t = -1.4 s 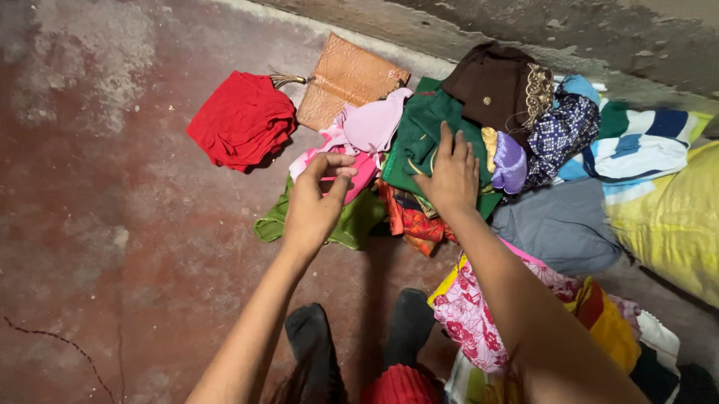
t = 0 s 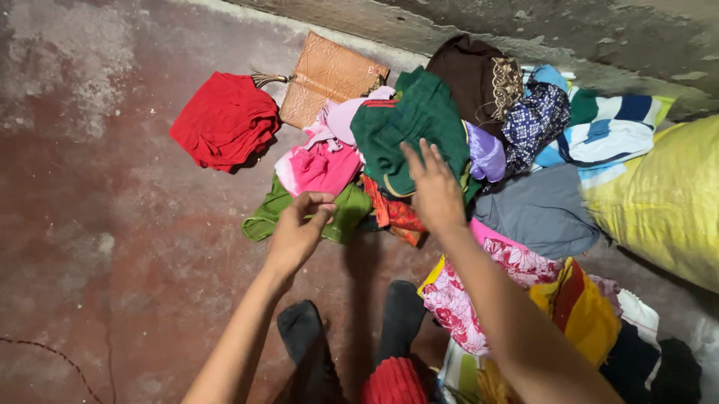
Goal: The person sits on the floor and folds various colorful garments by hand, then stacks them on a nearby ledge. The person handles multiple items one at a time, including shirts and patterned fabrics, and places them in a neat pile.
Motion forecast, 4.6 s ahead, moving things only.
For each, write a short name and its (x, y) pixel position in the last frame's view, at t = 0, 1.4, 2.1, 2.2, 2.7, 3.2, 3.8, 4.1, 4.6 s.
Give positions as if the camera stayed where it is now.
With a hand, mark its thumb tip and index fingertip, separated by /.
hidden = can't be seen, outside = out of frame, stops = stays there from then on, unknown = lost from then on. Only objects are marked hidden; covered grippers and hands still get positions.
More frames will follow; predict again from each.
lime green patterned garment: hidden (227, 187) (242, 187) (243, 189) (142, 298) hidden hidden hidden hidden
bright green garment: (470, 185) (470, 185) (406, 136) (420, 133) outside hidden hidden hidden hidden
left hand: (327, 208)/(332, 201) (234, 205)/(201, 190) (246, 200)/(213, 184) (244, 203)/(211, 187) (127, 376)/outside unknown
right hand: (425, 186)/(406, 142) (397, 207)/(414, 193) (437, 169)/(434, 144) (450, 162)/(449, 141) outside unknown

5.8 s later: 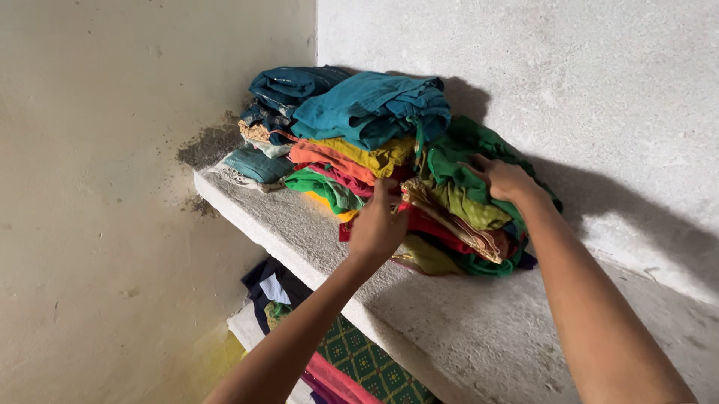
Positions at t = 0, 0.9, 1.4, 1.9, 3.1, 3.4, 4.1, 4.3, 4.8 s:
bright green garment: (477, 157) (479, 156) (484, 165) (494, 167) hidden hidden hidden hidden hidden
left hand: (405, 210)/(390, 185) (372, 230)/(364, 210) (370, 226)/(363, 212) (368, 219)/(362, 210) outside outside outside outside outside
right hand: (508, 181)/(460, 162) (464, 153)/(475, 142) (463, 155)/(481, 143) (442, 178)/(461, 156) (208, 370)/(214, 351) outside outside outside outside

